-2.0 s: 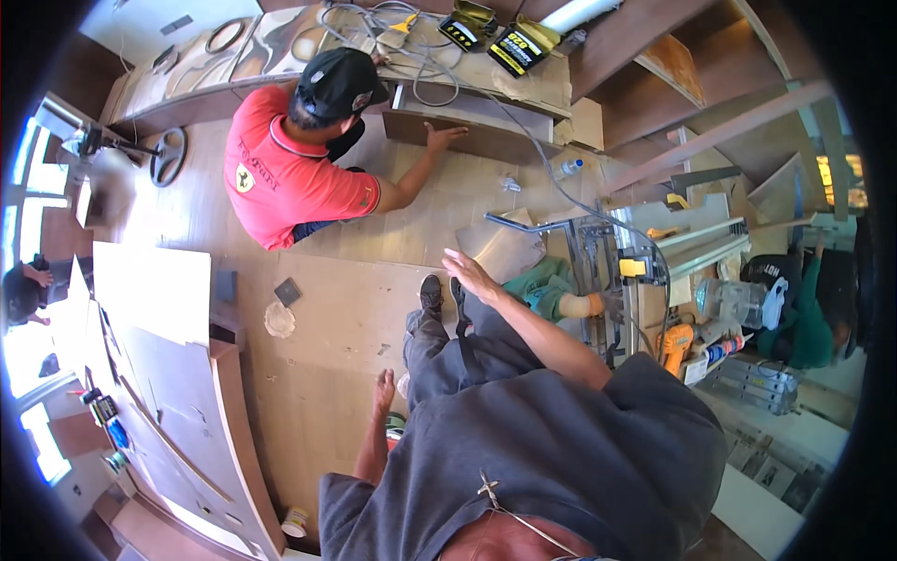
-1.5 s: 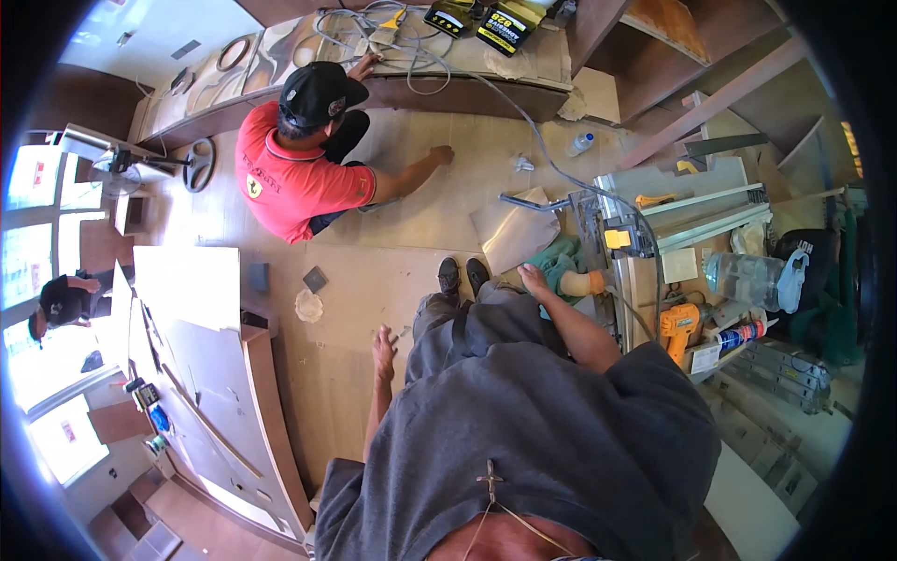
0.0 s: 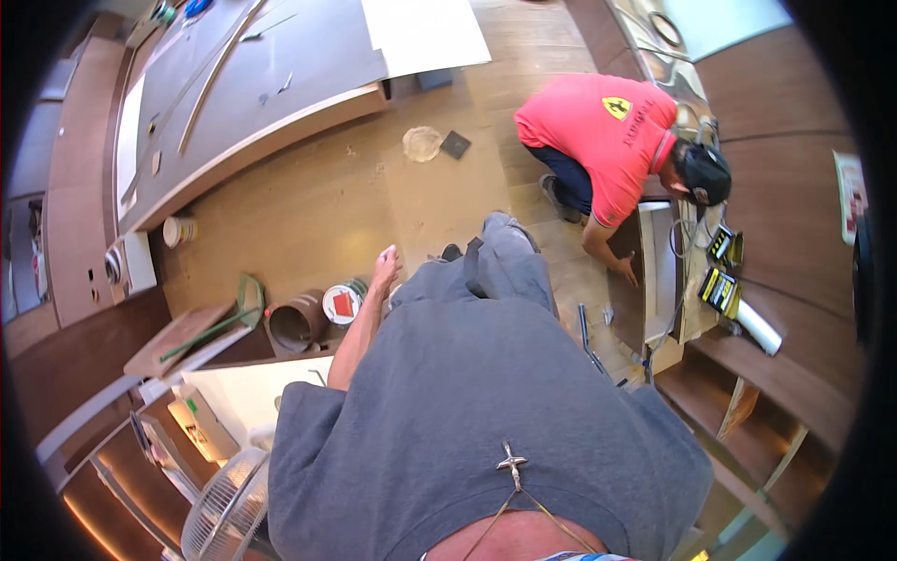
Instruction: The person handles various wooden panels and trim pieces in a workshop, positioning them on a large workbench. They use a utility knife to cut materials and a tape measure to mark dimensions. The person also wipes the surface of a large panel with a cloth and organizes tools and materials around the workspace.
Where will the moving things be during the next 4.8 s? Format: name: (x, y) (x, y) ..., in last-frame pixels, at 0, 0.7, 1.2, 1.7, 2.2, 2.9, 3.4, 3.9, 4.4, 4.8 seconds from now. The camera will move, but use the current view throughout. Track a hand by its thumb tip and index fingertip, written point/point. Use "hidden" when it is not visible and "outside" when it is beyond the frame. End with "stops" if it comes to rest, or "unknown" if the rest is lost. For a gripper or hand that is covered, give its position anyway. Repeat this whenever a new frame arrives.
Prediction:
wide brown wood-grain laminate strip with grey backing: (245, 123) (245, 123) (245, 123) (245, 123) (245, 123) (245, 123) (245, 123) (272, 135) (238, 99) (223, 161)
left hand: (393, 247)/(394, 249) (366, 236)/(370, 238) (387, 282)/(397, 283) (254, 243)/(257, 241) (317, 282)/(325, 283) (201, 260)/(209, 262) (166, 185)/(173, 186) (211, 205)/(215, 211) (229, 81)/(244, 87) (170, 116)/(176, 118)
right hand: (536, 270)/(534, 274) (498, 85)/(495, 93) (426, 112)/(425, 115) (376, 111)/(383, 116) (275, 145)/(283, 145) (206, 151)/(213, 151) (303, 127)/(316, 126) (387, 77)/(410, 67) (251, 56)/(264, 55) (184, 105)/(185, 96)

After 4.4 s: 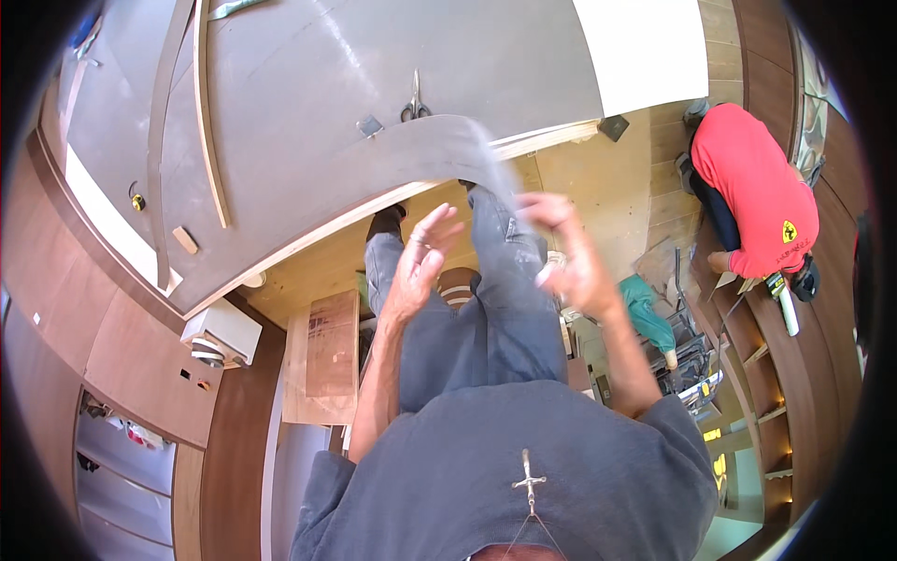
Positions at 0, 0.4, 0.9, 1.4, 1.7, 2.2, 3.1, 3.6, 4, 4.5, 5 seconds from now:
wide brown wood-grain laminate strip with grey backing: (357, 175) (353, 230) (372, 181) (375, 179) (391, 169) (428, 162) (449, 157) (444, 162) (428, 168) (414, 170) (412, 164)
left hand: (429, 255)/(432, 217) (278, 316)/(272, 290) (275, 253)/(277, 237) (331, 240)/(295, 232) (361, 221)/(313, 211) (385, 203)/(342, 195) (386, 221)/(344, 185) (360, 229)/(340, 186) (329, 228)/(330, 181) (315, 216)/(335, 171) (318, 200)/(340, 164)
right hand: (537, 266)/(534, 221) (325, 317)/(303, 298) (316, 217)/(310, 195) (315, 208)/(328, 185) (345, 186)/(345, 163) (443, 142)/(441, 143) (425, 167)/(428, 157) (408, 181)/(419, 155) (369, 199)/(404, 157) (358, 205)/(398, 156) (354, 196)/(400, 152)

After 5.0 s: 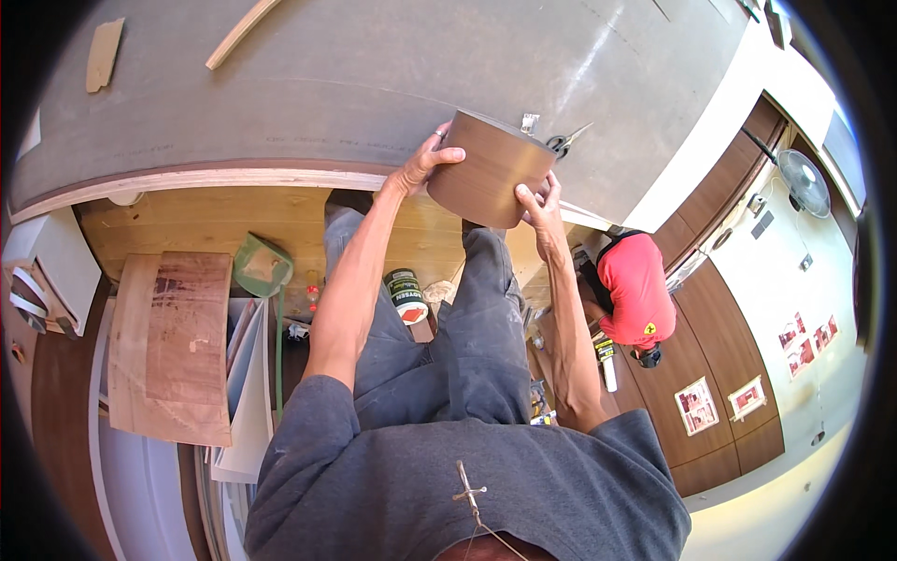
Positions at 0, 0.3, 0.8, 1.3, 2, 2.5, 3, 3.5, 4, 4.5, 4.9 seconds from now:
wide brown wood-grain laminate strip with grey backing: (489, 170) (483, 163) (478, 165) (457, 158) (443, 154) (398, 148) (382, 133) (371, 109) (379, 139) (377, 149) (374, 150)
left hand: (462, 154)/(463, 123) (449, 147)/(442, 119) (445, 161)/(426, 128) (420, 147)/(401, 125) (411, 140)/(381, 118) (441, 207)/(408, 195) (440, 180)/(429, 177) (423, 165)/(411, 167) (382, 175)/(383, 164) (376, 180)/(373, 168) (391, 189)/(375, 178)
right hand: (520, 190)/(546, 173) (501, 184)/(541, 172) (482, 185)/(536, 173) (475, 194)/(518, 164) (469, 168)/(492, 146) (395, 137)/(437, 120) (330, 94)/(371, 82) outside/(398, 4) (435, 122)/(449, 109) (415, 127)/(423, 127) (374, 114)/(396, 109)

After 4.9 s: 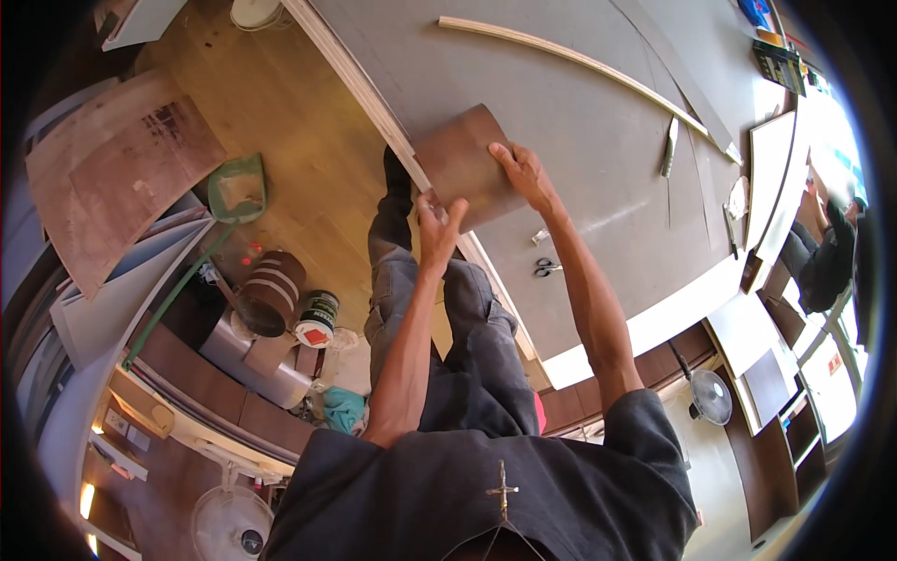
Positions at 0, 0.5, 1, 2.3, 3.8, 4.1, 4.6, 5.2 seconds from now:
wide brown wood-grain laminate strip with grey backing: (467, 167) (459, 144) (471, 161) (443, 123) (449, 124) (457, 139) (439, 120) (438, 94)
left hand: (458, 198)/(444, 186) (451, 172)/(442, 164) (445, 160)/(437, 161) (416, 124)/(410, 129) (426, 131)/(421, 131) (423, 126)/(419, 125) (385, 113)/(395, 113) (425, 120)/(414, 109)
right hand: (495, 147)/(496, 158) (505, 105)/(501, 107) (506, 165)/(519, 182) (494, 138)/(496, 141) (492, 130)/(495, 139) (489, 135)/(497, 150) (475, 128)/(484, 142) (461, 64)/(462, 85)

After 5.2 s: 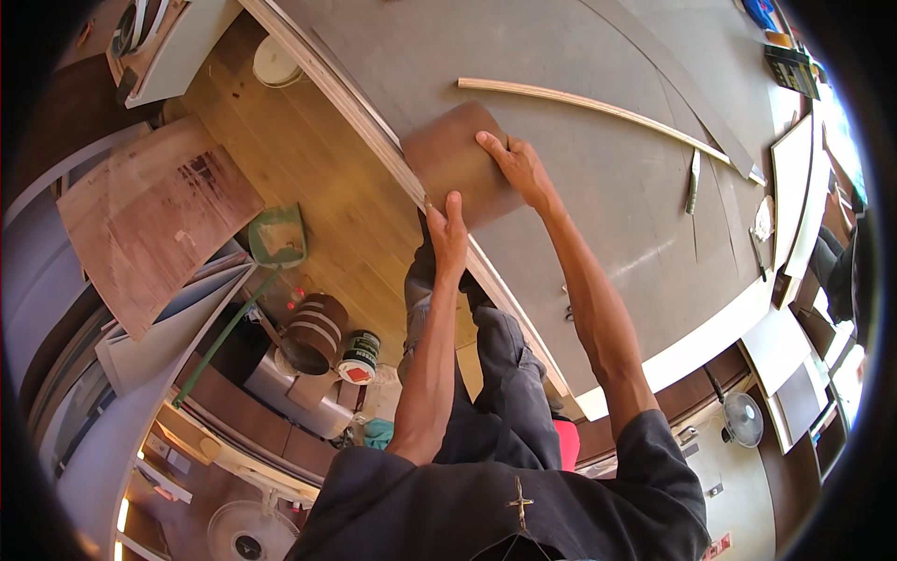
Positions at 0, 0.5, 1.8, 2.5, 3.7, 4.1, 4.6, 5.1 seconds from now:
wide brown wood-grain laminate strip with grey backing: (464, 165) (467, 172) (445, 159) (432, 155) (465, 220) (386, 298) (289, 362) (295, 376)
left hand: (453, 195)/(443, 180) (440, 177)/(446, 174) (424, 175)/(414, 169) (425, 179)/(419, 175) (476, 263)/(461, 245) (425, 335)/(404, 330) (349, 398)/(345, 394) (313, 389)/(320, 385)
right hand: (483, 136)/(487, 152) (501, 192)/(512, 199) (459, 65)/(460, 57) (412, 75)/(421, 72) (533, 179)/(530, 179) (428, 265)/(434, 230) (327, 372)/(318, 372) (320, 377)/(317, 385)

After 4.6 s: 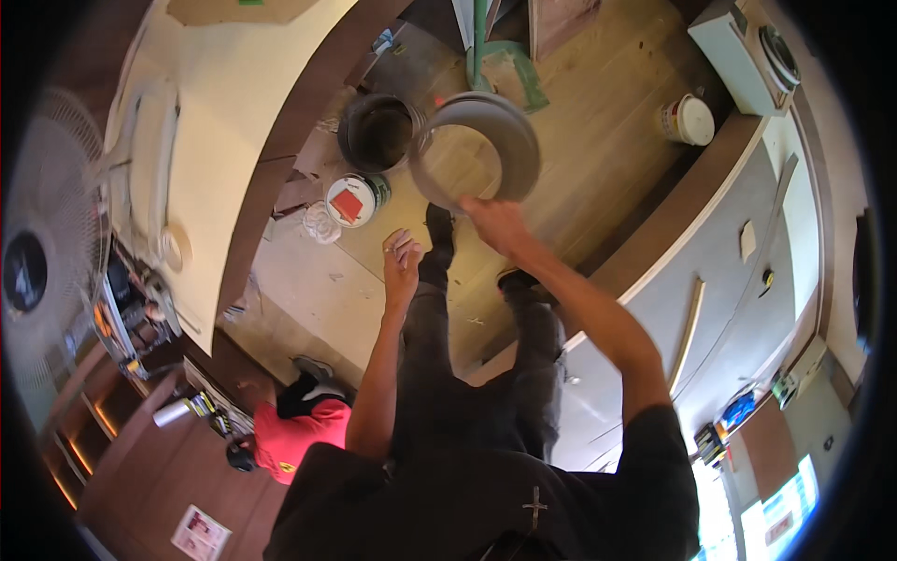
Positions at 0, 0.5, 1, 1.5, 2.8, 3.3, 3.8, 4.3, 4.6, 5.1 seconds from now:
wide brown wood-grain laminate strip with grey backing: (475, 153) (360, 131) (363, 133) (367, 135) (372, 141) (374, 136) (374, 136) (374, 136) hidden hidden
left hand: (419, 244)/(403, 229) (351, 165)/(341, 168) (358, 164)/(357, 157) (365, 166)/(369, 161) (365, 170)/(366, 170) (344, 185)/(352, 194) (411, 221)/(406, 215) (532, 265)/(524, 250) (624, 279)/(620, 262) (734, 281)/(737, 283)
right hand: (475, 213)/(467, 198) (374, 171)/(356, 168) (373, 176)/(363, 174) (379, 173)/(369, 174) (373, 182)/(370, 178) (401, 194)/(402, 177) (492, 301)/(507, 291) (572, 313)/(582, 308) (592, 355)/(597, 353) (530, 328)/(524, 330)

